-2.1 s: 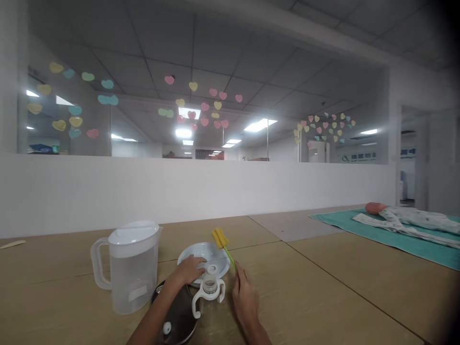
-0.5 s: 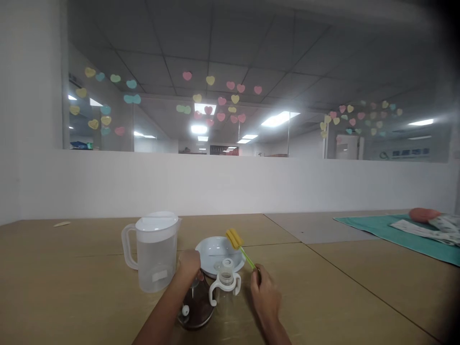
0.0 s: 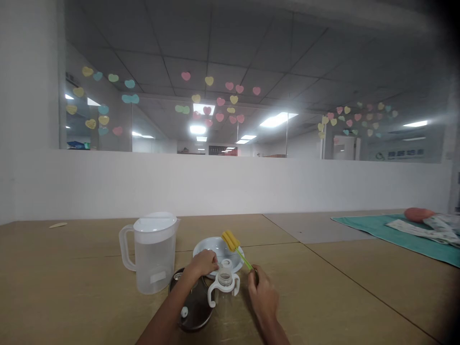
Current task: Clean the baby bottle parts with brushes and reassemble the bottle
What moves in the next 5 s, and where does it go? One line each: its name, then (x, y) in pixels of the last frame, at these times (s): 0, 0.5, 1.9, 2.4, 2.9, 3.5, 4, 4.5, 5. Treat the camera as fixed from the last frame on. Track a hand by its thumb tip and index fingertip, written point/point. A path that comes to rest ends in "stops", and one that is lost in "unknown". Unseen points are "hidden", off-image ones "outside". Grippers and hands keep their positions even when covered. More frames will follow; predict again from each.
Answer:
yellow sponge brush with green handle: (238, 251) (245, 244) (236, 247) (242, 248) (237, 251) (230, 263) (239, 259) (238, 260) (226, 266)
clear silicone nipple: hidden (215, 230) (216, 230) (217, 233) (195, 281) (193, 294) stops
left hand: (216, 266)/(215, 268) (218, 234)/(214, 222) (219, 232)/(219, 226) (220, 235)/(224, 226) (197, 287)/(193, 276) (192, 285)/(195, 286) (201, 278)/(200, 274) (208, 279)/(208, 265) (206, 265)/(207, 265)
right hand: (253, 270)/(251, 267) (258, 272)/(255, 264) (251, 274)/(247, 265) (255, 276)/(251, 267) (252, 271)/(249, 268) (254, 277)/(248, 274) (260, 270)/(254, 261) (260, 276)/(246, 262) (251, 275)/(240, 268)

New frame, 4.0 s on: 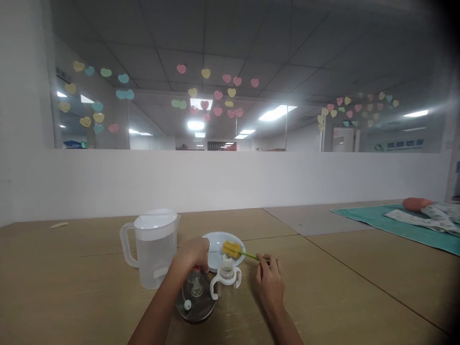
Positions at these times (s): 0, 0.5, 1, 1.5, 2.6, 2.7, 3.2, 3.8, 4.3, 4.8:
yellow sponge brush with green handle: (241, 253) (240, 254) (228, 260) (234, 254) (228, 256) (232, 249) (240, 250) (244, 254) (242, 257) (238, 259)
white screw collar ring: (227, 259) hidden hidden hidden (208, 256) (210, 244) (222, 231) (229, 240) (233, 243) (231, 251)
left hand: (204, 272)/(203, 269) (211, 273)/(210, 259) (208, 260)/(210, 260) (212, 257)/(214, 260) (205, 259)/(207, 252) (208, 249)/(209, 240) (223, 238)/(224, 224) (231, 248)/(234, 230) (233, 254)/(238, 235) (227, 261)/(239, 244)
right hand: (261, 262)/(256, 254) (262, 268)/(248, 255) (253, 268)/(242, 261) (258, 267)/(246, 255) (252, 262)/(244, 260) (258, 261)/(253, 260) (261, 263)/(260, 262) (258, 267)/(255, 261) (252, 272)/(248, 270) (253, 272)/(250, 275)

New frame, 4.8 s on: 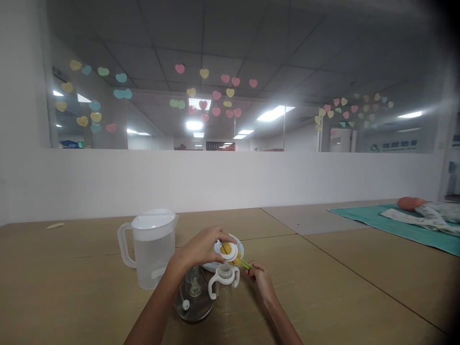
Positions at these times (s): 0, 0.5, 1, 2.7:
white screw collar ring: (229, 250) (226, 248) (224, 247) (226, 239)
left hand: (225, 261)/(236, 244) (218, 250)/(235, 244) (218, 254)/(230, 242) (228, 249)/(233, 235)

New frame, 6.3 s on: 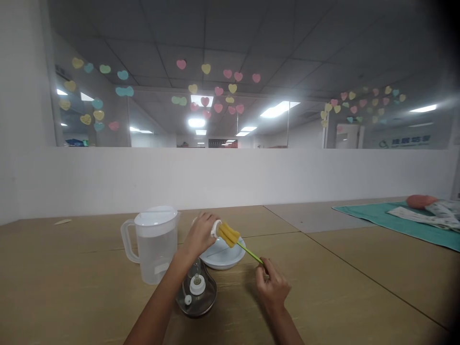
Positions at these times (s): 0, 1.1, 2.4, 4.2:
yellow sponge brush with green handle: (238, 243) (231, 249) (252, 255) (247, 253)
clear baby bottle with white handles: (206, 233) (219, 240) (233, 284) (233, 281)
bottle straw with white weight ball: (184, 290) (184, 290) (184, 290) (180, 266)
left hand: (213, 234)/(222, 222) (228, 245)/(237, 241) (242, 289)/(243, 261) (192, 253)/(195, 247)
right hand: (263, 263)/(258, 260) (254, 265)/(249, 261) (257, 266)/(257, 270) (249, 241)/(251, 241)

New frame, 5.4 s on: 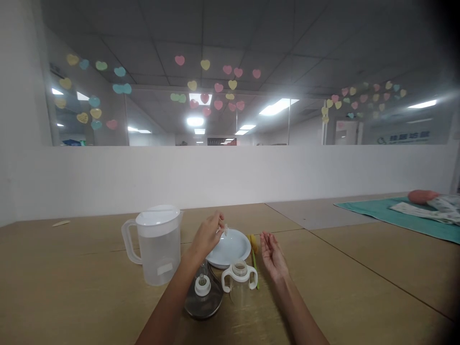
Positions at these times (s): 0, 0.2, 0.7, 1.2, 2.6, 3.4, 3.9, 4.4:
bottle straw with white weight ball: (221, 235) (220, 240) (226, 235) (225, 236) (228, 237) (215, 228) (215, 222) (221, 221)
left hand: (220, 230)/(224, 222) (220, 230)/(223, 226) (228, 235)/(231, 233) (223, 235)/(228, 231) (229, 237)/(234, 236) (218, 235)/(230, 232) (226, 232)/(230, 231) (236, 239)/(237, 238)
right hand: (268, 234)/(271, 236) (267, 233)/(270, 236) (256, 236)/(258, 236) (255, 236)/(256, 236) (243, 243)/(241, 241) (251, 236)/(245, 241) (243, 243)/(240, 252) (243, 245)/(241, 252)

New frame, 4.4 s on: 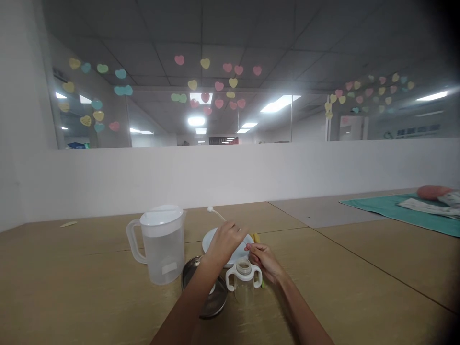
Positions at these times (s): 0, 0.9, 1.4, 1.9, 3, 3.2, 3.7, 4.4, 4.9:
bottle straw with white weight ball: (224, 220) (232, 229) (229, 227) (225, 226) stops
right hand: (247, 244)/(246, 251) (248, 243)/(251, 252) (253, 240)/(261, 253) (256, 242)/(263, 253) (261, 242)/(267, 252) (260, 242)/(266, 251) (261, 242)/(267, 252) stops

